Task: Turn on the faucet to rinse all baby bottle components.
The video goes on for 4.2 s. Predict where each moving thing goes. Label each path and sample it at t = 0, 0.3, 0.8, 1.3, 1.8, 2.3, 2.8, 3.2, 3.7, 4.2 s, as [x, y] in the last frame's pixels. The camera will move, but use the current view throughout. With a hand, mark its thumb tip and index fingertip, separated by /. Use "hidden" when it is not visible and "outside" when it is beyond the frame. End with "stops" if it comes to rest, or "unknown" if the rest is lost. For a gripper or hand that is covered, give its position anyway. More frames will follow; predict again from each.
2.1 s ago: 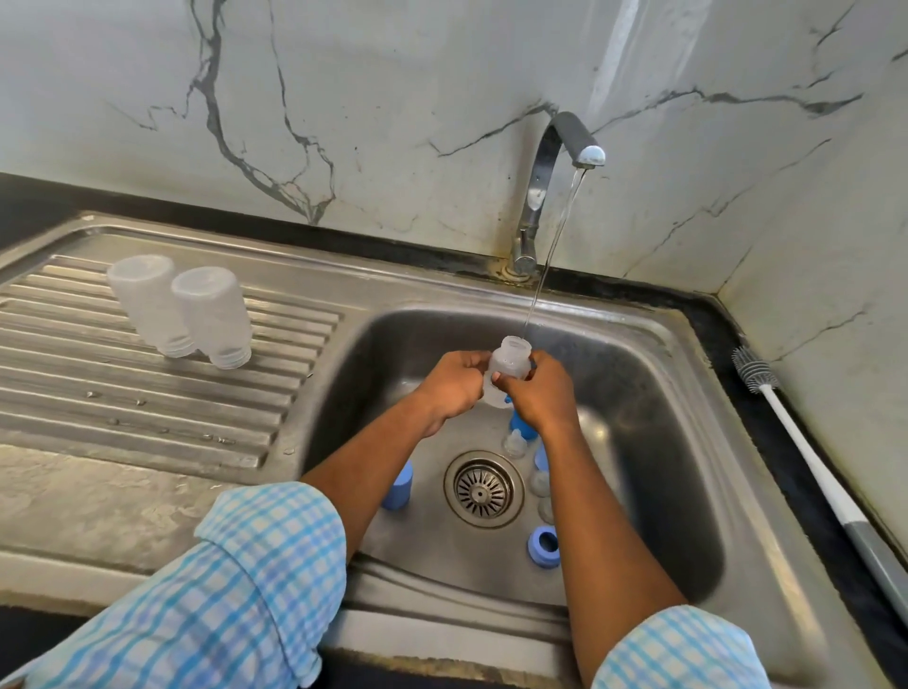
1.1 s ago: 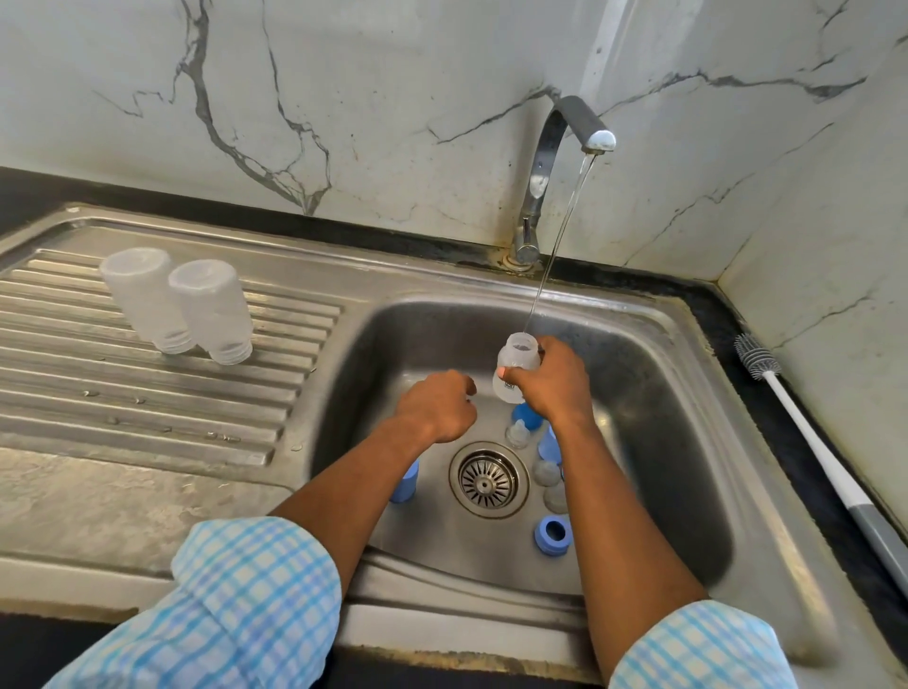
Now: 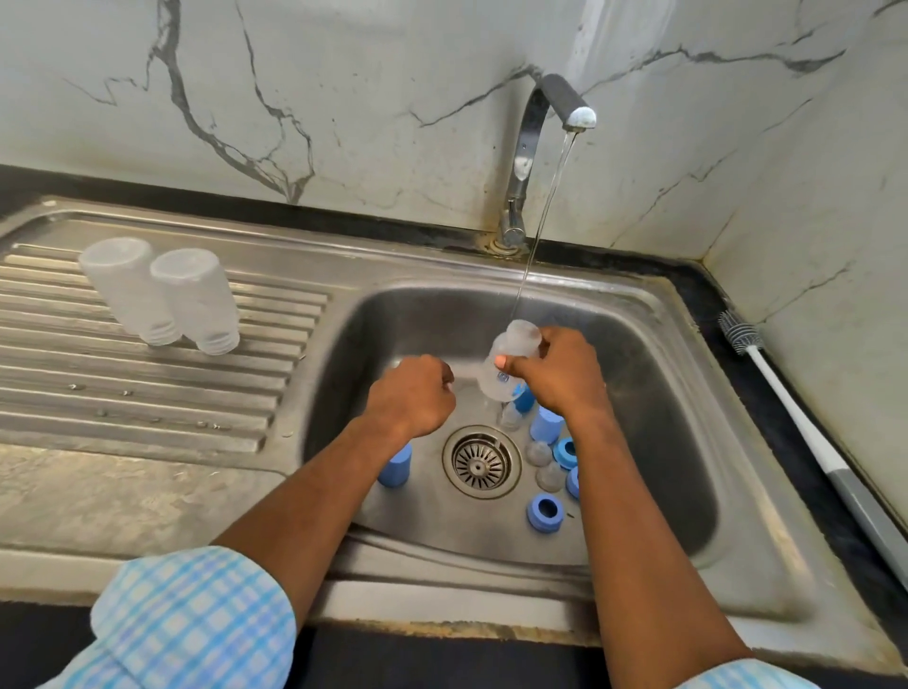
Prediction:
clear baby bottle with cartoon print: [508, 359] [513, 388] [499, 377] [507, 333] [508, 325] [522, 313] [524, 306] [513, 329] [523, 325] [510, 308]
left hand: [441, 384]/[450, 372] [449, 392]/[450, 373] [506, 421]/[485, 348] [519, 359]/[500, 314] [521, 347]/[501, 301] [524, 323]/[499, 310] [517, 315]/[521, 331] [520, 358]/[497, 322] [521, 328]/[520, 340] [510, 332]/[506, 338]
right hand: [498, 366]/[521, 352] [498, 383]/[527, 372] [524, 351]/[513, 379] [534, 307]/[523, 333] [525, 310]/[525, 303] [519, 299]/[505, 326] [498, 293]/[497, 302] [503, 302]/[508, 307] [526, 289]/[518, 298] [478, 305]/[494, 309]

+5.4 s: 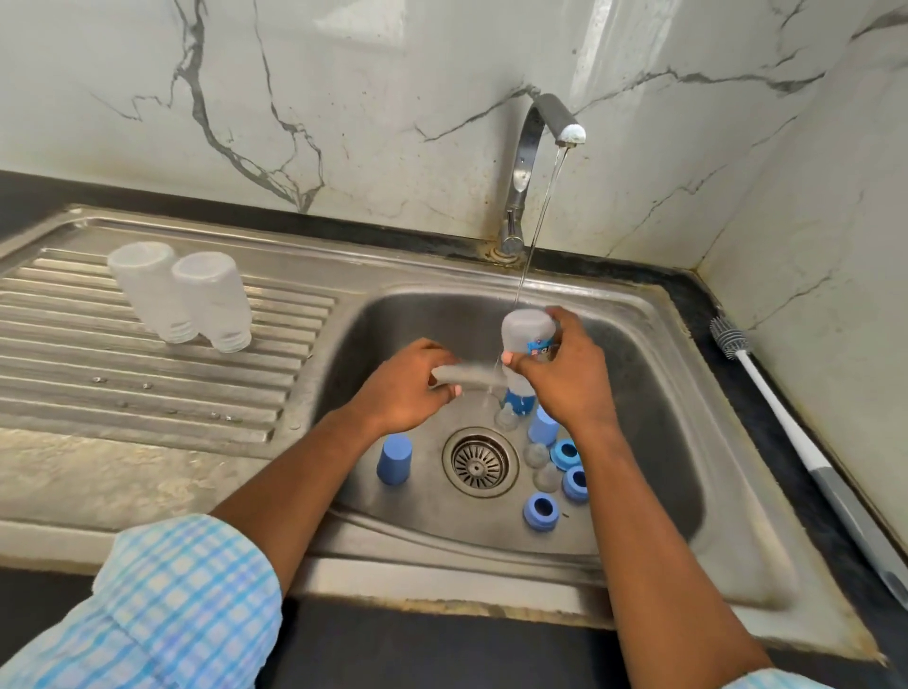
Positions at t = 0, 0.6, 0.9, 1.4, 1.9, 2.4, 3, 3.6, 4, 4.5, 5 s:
clear baby bottle with cartoon print: [528, 348] [541, 363] [574, 301] [582, 287] [534, 335] [401, 324] [249, 332] [242, 337] [242, 338] [238, 342] [235, 342]
left hand: [458, 390]/[457, 359] [460, 369]/[463, 346] [461, 369]/[464, 348] [461, 370]/[462, 349] [459, 367]/[461, 344] [380, 340]/[386, 325] [218, 344]/[214, 328] [212, 360]/[198, 338] [219, 348]/[207, 335] [214, 384]/[197, 363] [384, 436]/[384, 404]
right hand: [506, 352]/[545, 306] [523, 357]/[557, 335] [544, 320]/[593, 297] [540, 314]/[585, 290] [508, 332]/[545, 310] [386, 351]/[427, 286] [238, 363]/[270, 293] [232, 375]/[281, 287] [229, 369]/[260, 319] [235, 390]/[265, 318] [410, 429]/[422, 378]

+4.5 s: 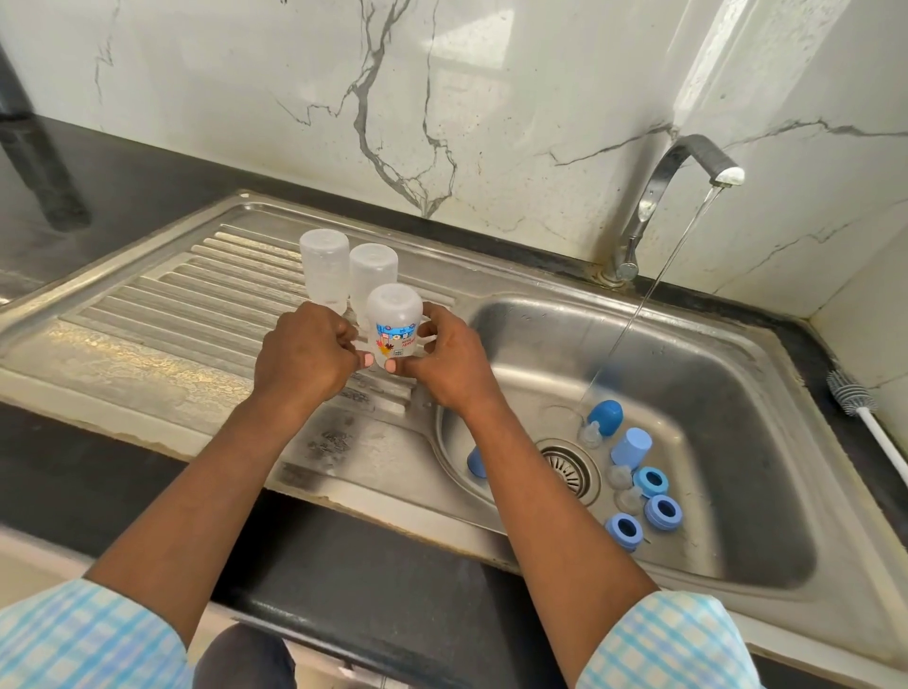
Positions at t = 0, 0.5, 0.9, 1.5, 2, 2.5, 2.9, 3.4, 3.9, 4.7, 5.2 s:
clear silicone bottle nipple: [619, 476] [619, 476] [619, 476] [619, 476] [602, 353] [609, 351] stops
left hand: [368, 357]/[353, 337] [503, 428]/[502, 399] [551, 440]/[549, 409] [568, 420]/[562, 402] [606, 377]/[601, 367] [604, 346]/[607, 347] [615, 353]/[624, 350] [616, 345]/[625, 342] [609, 343]/[611, 332] [612, 341]/[614, 344] [614, 352]/[615, 352]
right hand: [386, 364]/[413, 307] [518, 428]/[528, 382] [622, 449]/[622, 424] [625, 444]/[620, 429] [621, 363]/[615, 355] [629, 357]/[616, 338] [624, 354]/[618, 343] [625, 349]/[614, 336] [603, 339]/[619, 333] [610, 334]/[616, 333] [619, 344]/[626, 318]

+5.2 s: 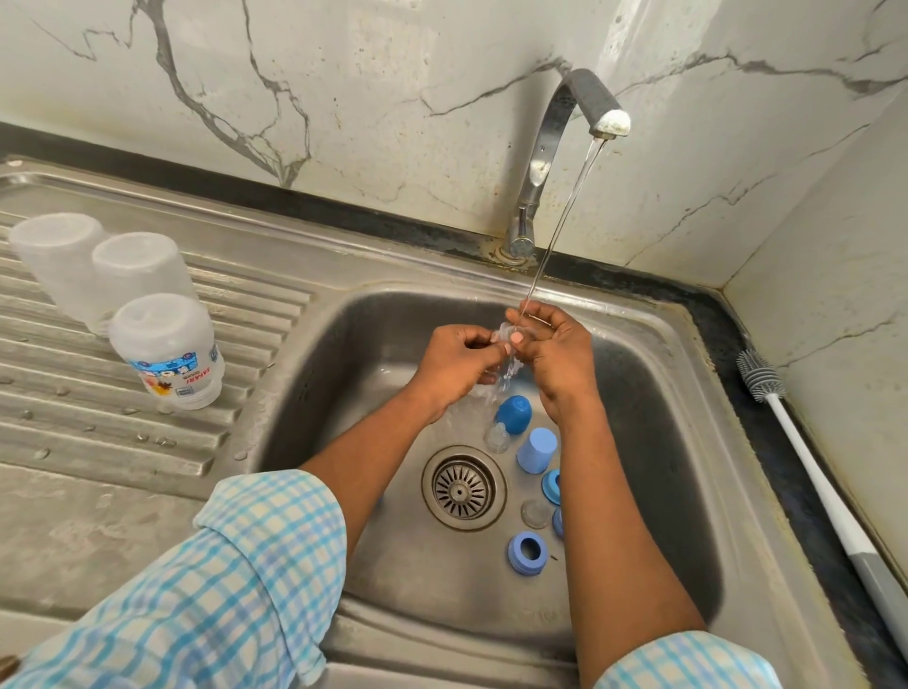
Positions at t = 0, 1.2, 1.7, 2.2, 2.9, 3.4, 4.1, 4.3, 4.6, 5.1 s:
clear silicone bottle nipple: [506, 338] [508, 344] [501, 344] [511, 371] [544, 305] [559, 292] [517, 336] [558, 306] [449, 366] [134, 428]
left hand: [508, 349]/[509, 348] [491, 348]/[502, 330] [486, 356]/[500, 358] [450, 408]/[441, 415] [448, 398]/[444, 388] [437, 374]/[442, 362] [435, 372]/[439, 352] [433, 374]/[441, 345] [452, 386]/[448, 355] [106, 463]/[116, 422]
right hand: [512, 339]/[519, 308] [513, 356]/[509, 329] [495, 359]/[501, 336] [500, 376]/[507, 374] [528, 303]/[547, 284] [546, 292]/[547, 309] [506, 332]/[511, 344] [535, 318]/[537, 331] [444, 367]/[444, 370] [104, 457]/[125, 430]

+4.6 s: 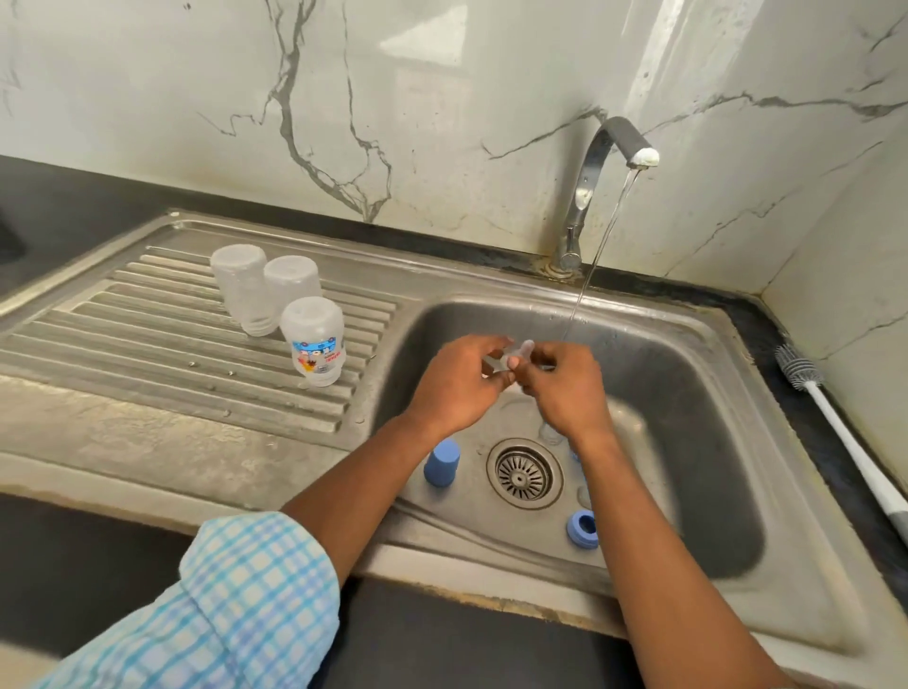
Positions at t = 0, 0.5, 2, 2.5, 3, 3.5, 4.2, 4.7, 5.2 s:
clear silicone bottle nipple: [515, 355] [298, 390] [207, 399] stops
clear silicone bottle nipple: [585, 496] [585, 496] [585, 496] [557, 371] [562, 349] [561, 343] [551, 347] [562, 347] [559, 344]
left hand: [519, 368]/[514, 345] [284, 410]/[287, 384] [529, 437]/[526, 429] [545, 378]/[549, 374] [563, 354]/[568, 342] [557, 349]/[562, 334] [550, 347]/[561, 342] [564, 343]/[576, 337] [559, 338]/[558, 339]
right hand: [513, 354]/[512, 357] [282, 407]/[292, 391] [588, 465]/[578, 455] [570, 374]/[568, 353] [570, 345]/[565, 334] [564, 340]/[561, 332] [559, 353]/[546, 345] [565, 326]/[568, 332] [561, 357]/[551, 335]

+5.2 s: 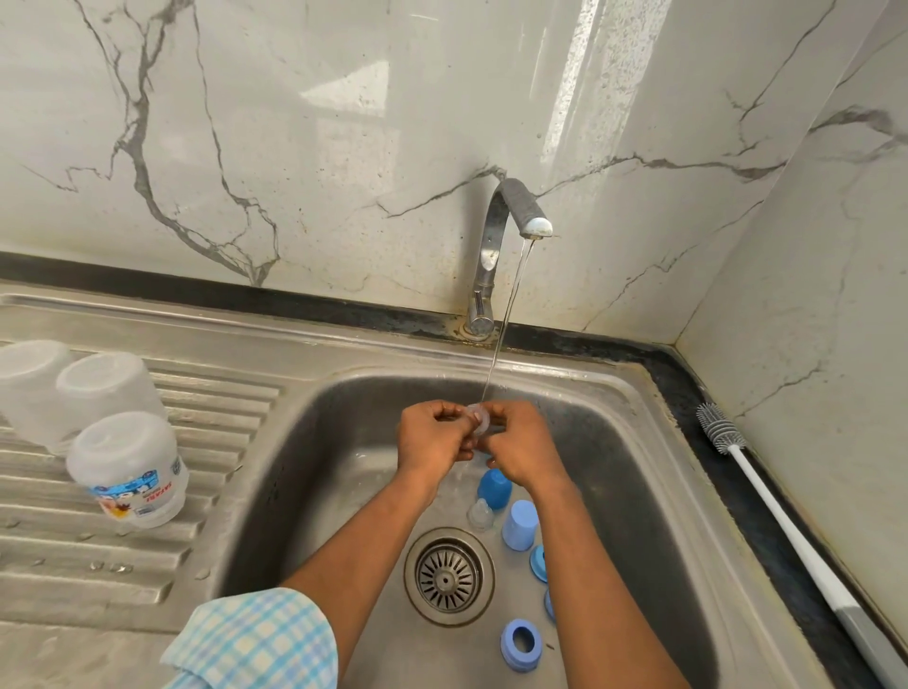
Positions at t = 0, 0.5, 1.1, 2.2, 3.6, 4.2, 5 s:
clear silicone bottle nipple: [477, 419] [484, 430] [511, 397] [492, 494] [118, 528] [91, 568] [58, 589]
left hand: [476, 414]/[474, 415] [466, 423]/[483, 415] [460, 423]/[471, 402] [437, 459]/[445, 431] [34, 579]/[45, 565] outside/[0, 613] [435, 513]/[431, 509]
right hand: [479, 436]/[466, 410] [473, 436]/[481, 439] [502, 396]/[499, 401] [490, 467]/[496, 489] [31, 594]/[83, 544] [12, 625]/[72, 566] [484, 504]/[481, 488]

